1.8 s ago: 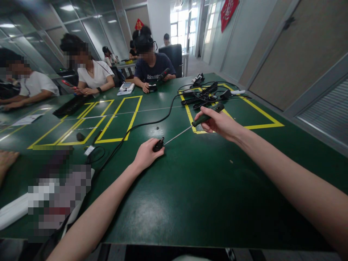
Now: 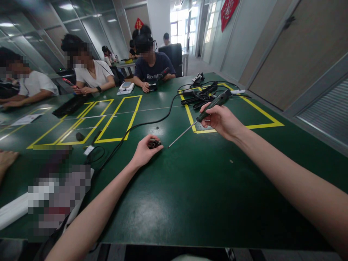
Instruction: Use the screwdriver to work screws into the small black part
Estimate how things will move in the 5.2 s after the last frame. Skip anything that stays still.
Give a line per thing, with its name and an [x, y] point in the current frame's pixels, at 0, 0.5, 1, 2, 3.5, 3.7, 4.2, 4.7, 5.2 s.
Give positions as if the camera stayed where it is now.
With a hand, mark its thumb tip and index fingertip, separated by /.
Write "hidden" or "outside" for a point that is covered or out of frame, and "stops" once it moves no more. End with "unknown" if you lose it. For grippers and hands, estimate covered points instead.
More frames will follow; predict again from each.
green-handled screwdriver: [201, 117] [200, 118] [199, 117] [197, 119] [195, 124] stops
left hand: [163, 147]/[159, 143] [165, 149]/[162, 144] [164, 149]/[163, 144] [166, 150]/[158, 152] stops
right hand: [203, 113]/[202, 112] [203, 113]/[202, 112] [203, 114]/[201, 112] [201, 116]/[199, 115] [195, 118]/[197, 121] [195, 111]/[195, 121] [194, 118]/[197, 122] [194, 124]/[195, 122] [194, 124]/[196, 123]

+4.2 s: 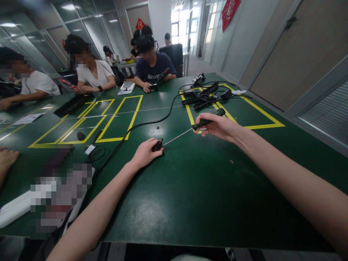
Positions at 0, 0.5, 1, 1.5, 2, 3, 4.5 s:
green-handled screwdriver: [197, 126] [196, 124] [197, 126] [196, 125] [196, 124] [195, 124] [201, 119]
right hand: [195, 118]/[197, 122] [195, 124]/[196, 123] [195, 124]/[197, 123] [194, 120]/[197, 123] [195, 114]/[197, 122] [196, 118]/[196, 120] [203, 110]/[202, 115]

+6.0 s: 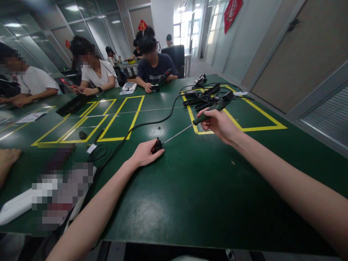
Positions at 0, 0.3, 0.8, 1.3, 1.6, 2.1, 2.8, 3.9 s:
right hand: [202, 114]/[199, 117] [198, 115]/[197, 119] [196, 121]/[199, 121] [196, 118]/[200, 123] [197, 114]/[197, 122] [196, 115]/[197, 124] [196, 114]/[198, 124] [197, 113]/[194, 124]

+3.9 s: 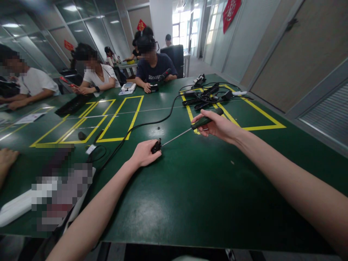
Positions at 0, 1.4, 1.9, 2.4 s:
right hand: [196, 113]/[194, 124] [194, 120]/[196, 123] [195, 116]/[196, 120] [204, 116]/[201, 115]

